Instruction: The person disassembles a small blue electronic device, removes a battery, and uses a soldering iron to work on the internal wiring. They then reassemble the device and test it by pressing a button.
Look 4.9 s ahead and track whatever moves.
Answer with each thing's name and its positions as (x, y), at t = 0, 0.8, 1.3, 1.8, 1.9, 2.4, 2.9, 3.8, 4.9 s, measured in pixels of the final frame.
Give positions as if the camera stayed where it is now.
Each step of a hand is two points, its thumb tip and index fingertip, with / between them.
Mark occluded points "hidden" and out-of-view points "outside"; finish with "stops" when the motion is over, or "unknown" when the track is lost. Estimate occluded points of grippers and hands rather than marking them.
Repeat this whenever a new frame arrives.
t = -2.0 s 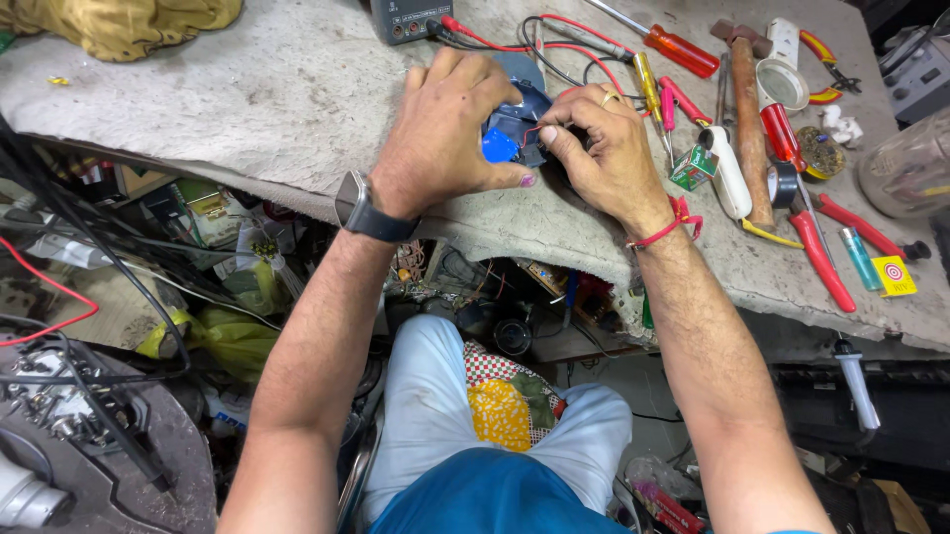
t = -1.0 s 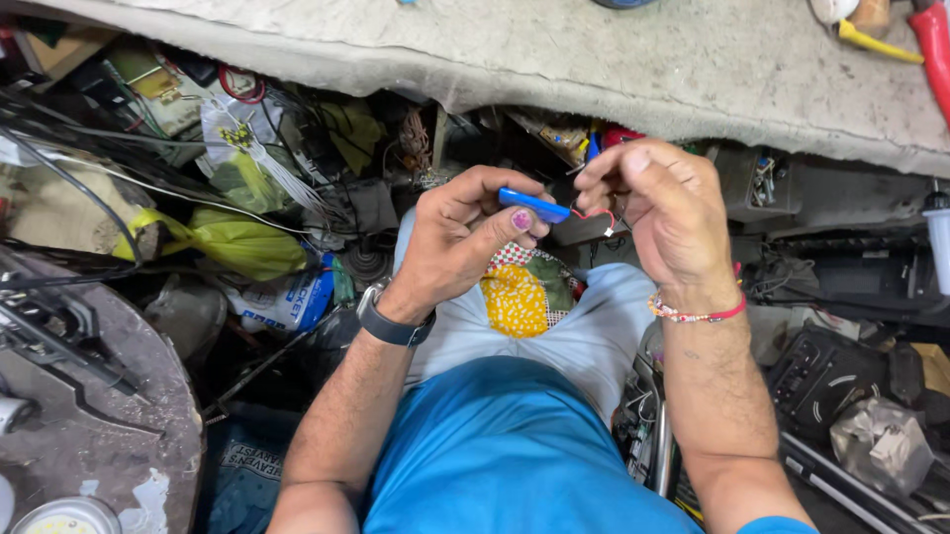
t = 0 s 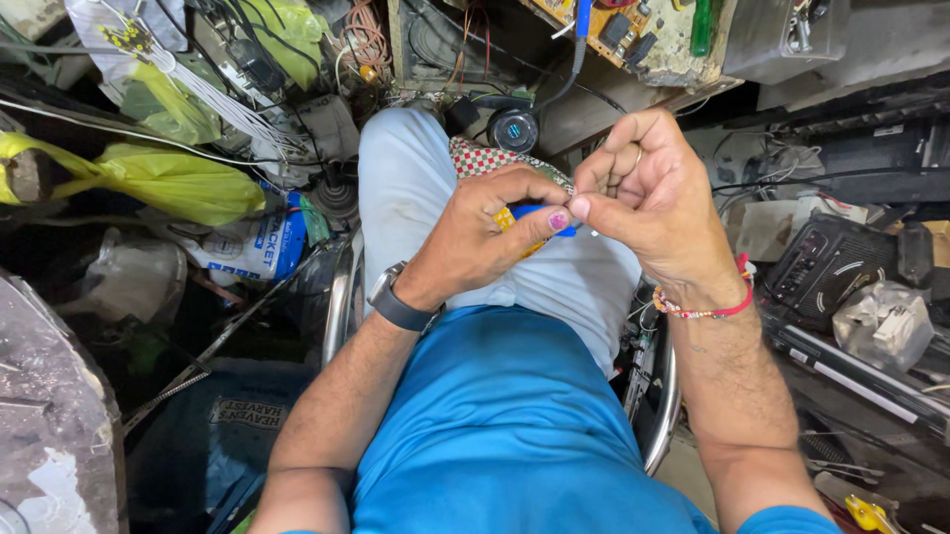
flat blue battery with short wires: (543, 220) (513, 231) (490, 234) (425, 179) (410, 166) (487, 199) (500, 216) hidden (567, 243)
left hand: (564, 221)/(565, 205) (543, 239)/(548, 223) (522, 236)/(519, 229) (510, 189)/(502, 187) (457, 136)/(450, 134) (516, 186)/(509, 180) (525, 210)/(523, 194) (497, 234)/(486, 226) (417, 167)/(414, 169)
right hand: (577, 203)/(611, 141) (557, 237)/(596, 191) (528, 235)/(578, 197) (534, 264)/(589, 222) (507, 342)/(556, 294) (592, 193)/(601, 173) (568, 191)/(563, 178) (513, 220)/(515, 225) (602, 215)/(592, 212)

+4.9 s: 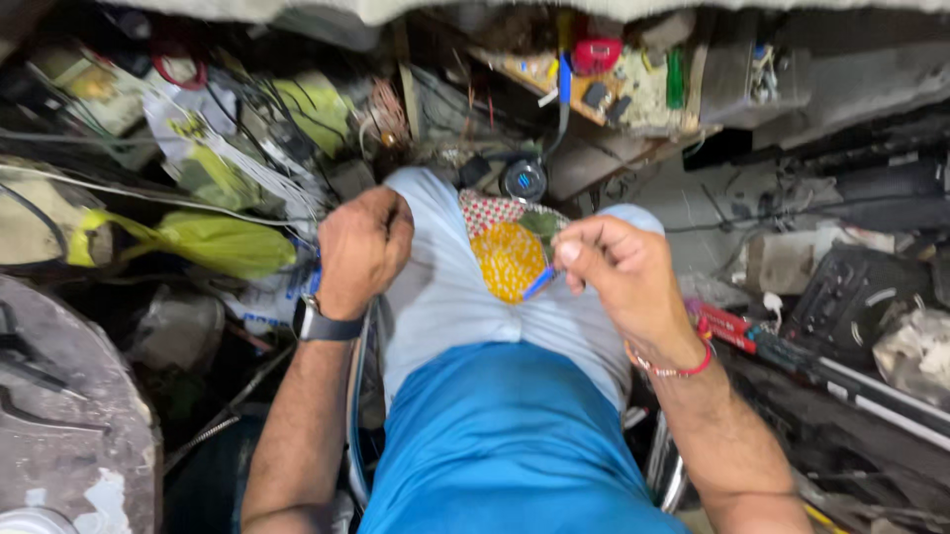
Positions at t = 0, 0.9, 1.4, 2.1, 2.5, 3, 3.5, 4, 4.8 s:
flat blue battery with short wires: (540, 280) (545, 248) (523, 263) (532, 269) (531, 276) (532, 280) (526, 275) (532, 282) (529, 293)
left hand: (403, 221)/(401, 222) (539, 271)/(521, 215) (555, 261)/(554, 252) (559, 270)/(560, 259) (564, 268)/(565, 261) (563, 272)/(562, 261) (561, 273)/(559, 267) (561, 282)/(559, 272) (564, 279)/(569, 261)
right hand: (569, 252)/(562, 251) (591, 223)/(579, 217) (599, 240)/(593, 230) (581, 260)/(582, 252) (578, 264)/(579, 254) (577, 269)/(579, 256) (576, 274)/(580, 261) (575, 273)/(579, 266) (584, 265)/(589, 265)

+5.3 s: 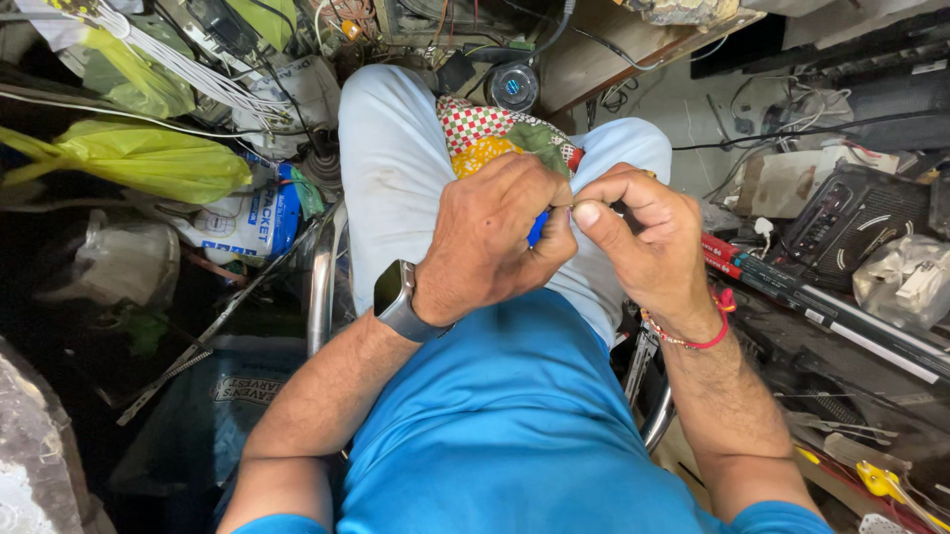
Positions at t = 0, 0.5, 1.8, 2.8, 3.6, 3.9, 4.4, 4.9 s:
flat blue battery with short wires: (537, 228) (533, 232) (526, 222) (524, 218) (550, 222) (560, 224) (552, 212) (545, 200)
left hand: (559, 212)/(559, 199) (561, 213)/(554, 197) (556, 223)/(553, 211) (555, 213)/(548, 201) (558, 219)/(575, 185) (555, 220)/(570, 193) (559, 216)/(547, 204) (566, 224)/(567, 163)
right hand: (578, 211)/(579, 203) (578, 215)/(580, 205) (575, 204)/(585, 211) (570, 215)/(579, 197) (585, 205)/(583, 204) (588, 209)/(579, 211) (570, 206)/(567, 206) (629, 168)/(615, 176)

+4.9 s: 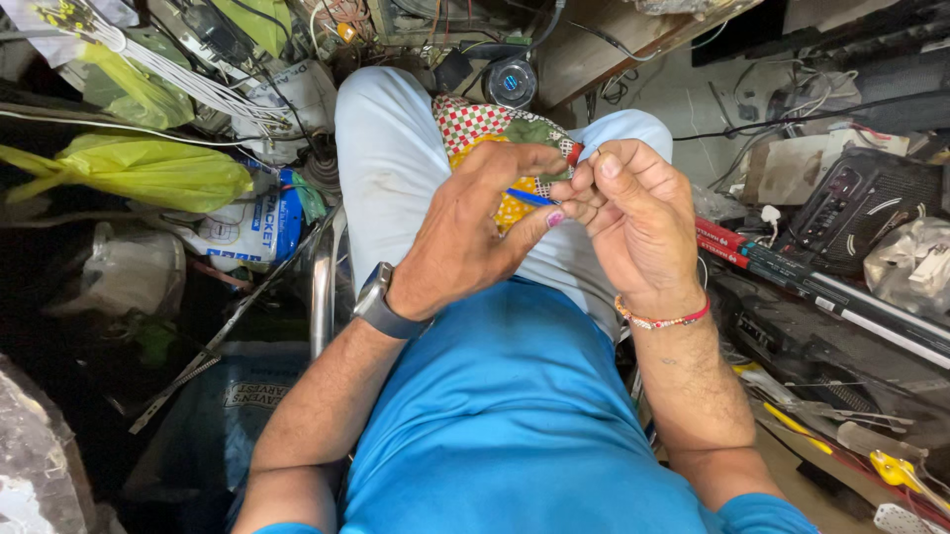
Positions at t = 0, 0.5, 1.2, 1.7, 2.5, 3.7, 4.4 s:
flat blue battery with short wires: (530, 197) (542, 219) (508, 266) (503, 266) (500, 273) (479, 275) hidden
left hand: (552, 220)/(547, 159) (538, 217)/(546, 173) (492, 259)/(493, 252) (481, 249)/(476, 232) (487, 252)/(481, 233) (464, 251)/(457, 256) (468, 256)/(460, 262)
right hand: (613, 160)/(600, 169) (601, 173)/(594, 172) (509, 235)/(510, 235) (497, 237)/(497, 236) (493, 242)/(490, 240) (480, 252)/(481, 242) (484, 255)/(487, 250)

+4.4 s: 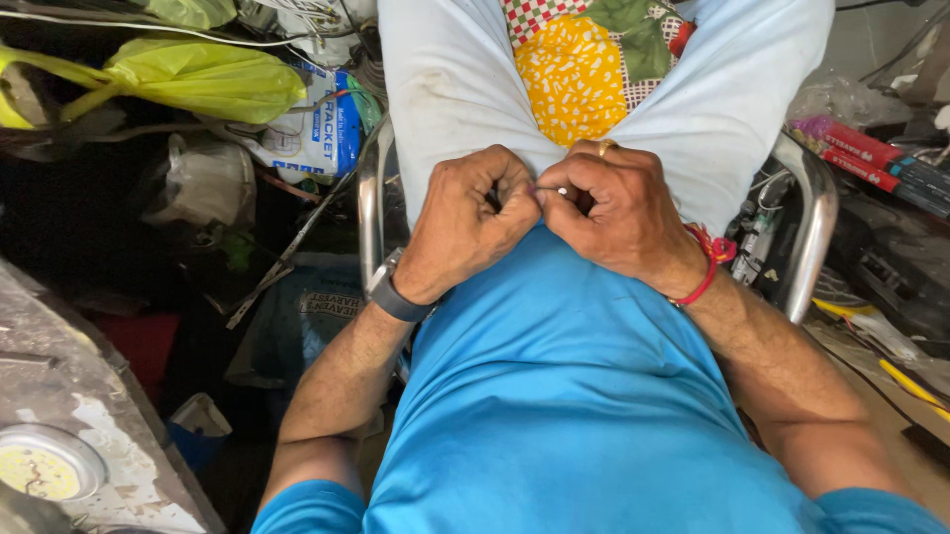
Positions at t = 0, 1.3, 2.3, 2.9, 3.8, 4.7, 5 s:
flat blue battery with short wires: hidden hidden (528, 205) (551, 227) (557, 188) (560, 176) (554, 204)
left hand: (528, 194)/(518, 200) (521, 208)/(530, 182) (500, 209)/(516, 164) (528, 220)/(542, 188) (530, 227)/(535, 192) (541, 212)/(528, 185) (542, 221)/(548, 190)
right hand: (547, 192)/(550, 186) (547, 200)/(555, 199) (559, 173)/(568, 164) (568, 197)/(576, 197) (571, 200)/(578, 203) (571, 192)/(582, 190) (571, 202)/(580, 198)

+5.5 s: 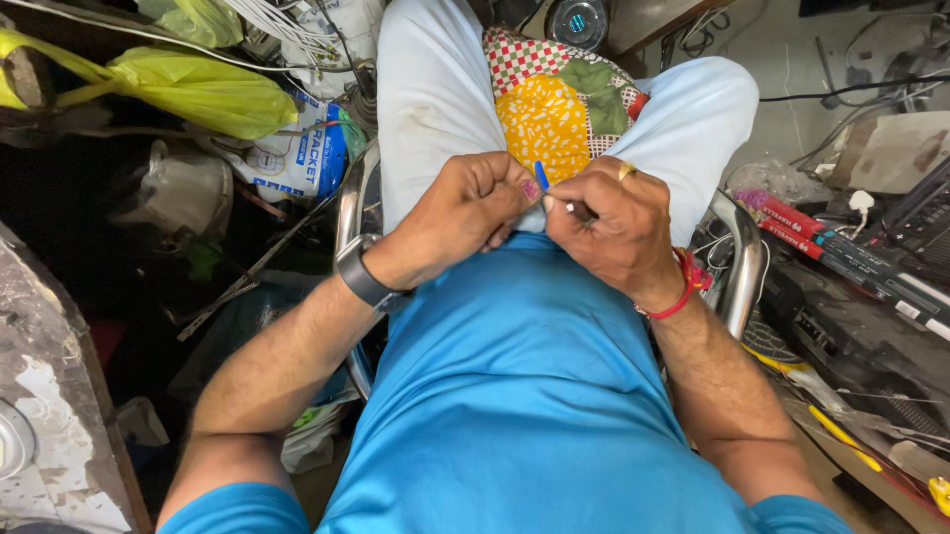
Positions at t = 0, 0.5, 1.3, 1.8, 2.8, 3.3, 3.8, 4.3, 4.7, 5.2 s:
flat blue battery with short wires: (540, 178) (540, 196) outside outside outside stops
left hand: (534, 185)/(529, 203) (556, 214)/(563, 172) outside outside unknown
right hand: (550, 195)/(561, 193) (582, 184)/(583, 176) (570, 178)/(568, 159) (587, 142)/(586, 128) unknown

